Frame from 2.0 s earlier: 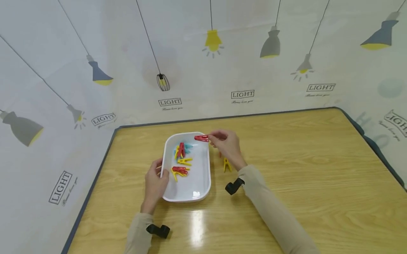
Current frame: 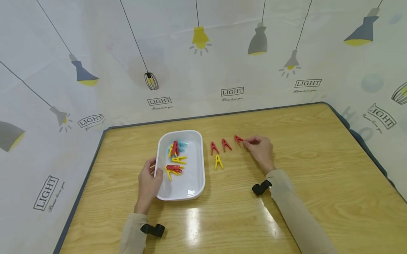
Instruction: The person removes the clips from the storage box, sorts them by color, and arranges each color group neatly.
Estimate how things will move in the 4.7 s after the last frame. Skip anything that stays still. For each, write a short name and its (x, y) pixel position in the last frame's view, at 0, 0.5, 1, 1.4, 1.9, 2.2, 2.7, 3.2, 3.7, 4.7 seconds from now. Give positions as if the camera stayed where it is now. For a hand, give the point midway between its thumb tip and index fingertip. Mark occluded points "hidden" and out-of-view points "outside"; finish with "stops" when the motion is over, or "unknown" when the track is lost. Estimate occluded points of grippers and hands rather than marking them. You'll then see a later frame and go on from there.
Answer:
right hand: (243, 141) (241, 146) (239, 139) (232, 134) (220, 131) (207, 128) (191, 133) (177, 132) (169, 141) (176, 164)

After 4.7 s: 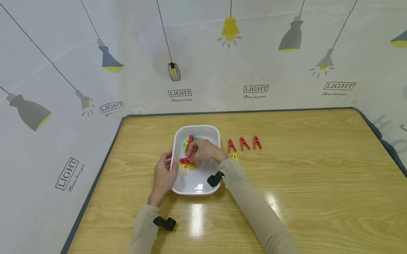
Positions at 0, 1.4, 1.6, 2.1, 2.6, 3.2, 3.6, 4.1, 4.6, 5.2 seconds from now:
red plastic clip: (187, 161) (191, 136) (195, 135) (207, 132) (219, 131) (244, 129) (255, 131) (267, 138) (273, 142) (272, 143)
right hand: (192, 157) (198, 136) (202, 135) (214, 133) (225, 131) (248, 131) (259, 132) (269, 138) (274, 141) (272, 144)

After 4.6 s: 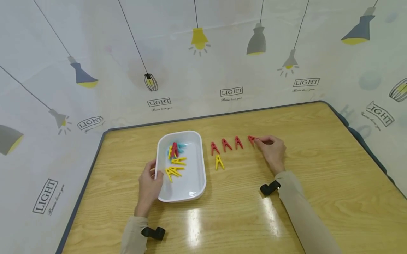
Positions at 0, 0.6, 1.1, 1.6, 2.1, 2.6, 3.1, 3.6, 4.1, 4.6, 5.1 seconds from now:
right hand: (254, 139) (253, 143) (248, 137) (232, 132) (212, 130) (193, 133) (175, 135) (171, 144) (173, 153) (175, 154) (173, 149)

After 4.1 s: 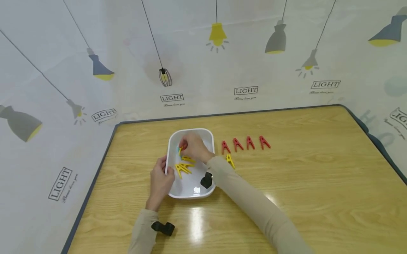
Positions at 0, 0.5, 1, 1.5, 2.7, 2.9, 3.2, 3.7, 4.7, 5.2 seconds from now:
red plastic clip: (184, 147) (185, 147) (184, 142) (185, 137) (201, 129) (209, 129) (221, 129) (238, 129) (261, 133) (273, 136)
right hand: (183, 149) (185, 151) (184, 145) (185, 136) (208, 129) (215, 129) (226, 129) (242, 128) (264, 134) (274, 138)

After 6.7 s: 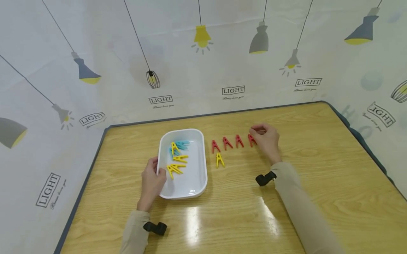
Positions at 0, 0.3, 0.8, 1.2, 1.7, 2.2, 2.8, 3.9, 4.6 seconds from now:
yellow plastic clip: (174, 148) (174, 148) (174, 148) (174, 148) (174, 148) (174, 148) (174, 148) (172, 146) (173, 137)
right hand: (249, 129) (234, 127) (218, 126) (203, 127) (186, 129) (178, 133) (180, 149) (179, 146) (182, 139)

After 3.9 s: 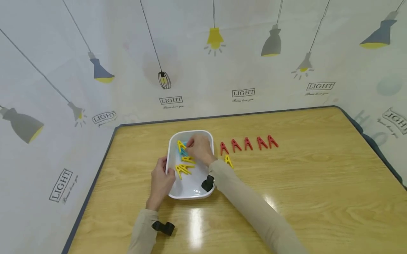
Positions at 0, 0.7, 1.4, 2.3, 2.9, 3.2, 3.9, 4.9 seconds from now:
yellow plastic clip: (181, 146) (182, 138) (207, 141) (225, 146) (238, 153) (241, 157) stops
right hand: (188, 147) (191, 140) (214, 144) (231, 149) (243, 158) (245, 161) (246, 160) (222, 139)

